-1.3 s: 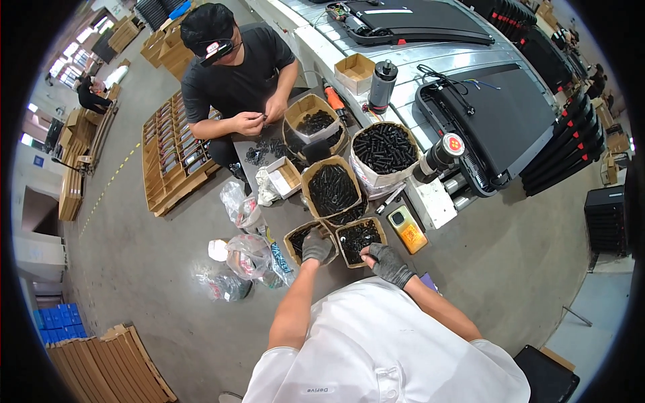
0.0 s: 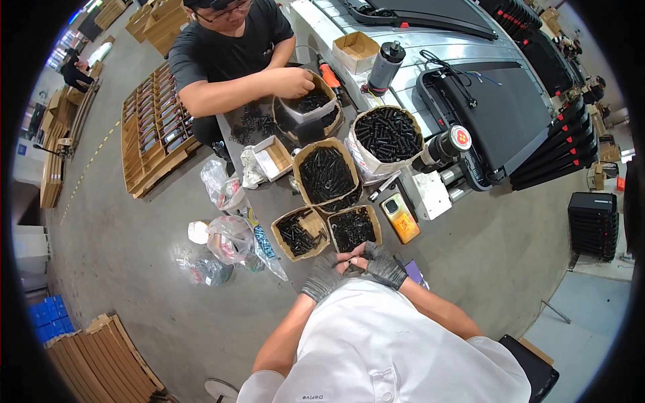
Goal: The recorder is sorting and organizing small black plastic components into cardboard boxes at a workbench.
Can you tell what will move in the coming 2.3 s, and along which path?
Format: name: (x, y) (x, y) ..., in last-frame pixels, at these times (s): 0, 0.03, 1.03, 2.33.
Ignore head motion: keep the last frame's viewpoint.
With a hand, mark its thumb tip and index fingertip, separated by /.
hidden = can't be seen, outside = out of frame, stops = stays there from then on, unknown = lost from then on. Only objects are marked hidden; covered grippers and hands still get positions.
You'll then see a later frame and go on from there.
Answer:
small black rod-shaped component: (351, 264) (350, 265) (326, 257) (341, 239)
left hand: (346, 265)/(349, 258) (346, 264)/(348, 258) (325, 260)/(325, 256) (336, 243)/(336, 239)
right hand: (355, 259)/(355, 255) (354, 259)/(355, 255) (352, 238)/(348, 232) (359, 236)/(352, 231)

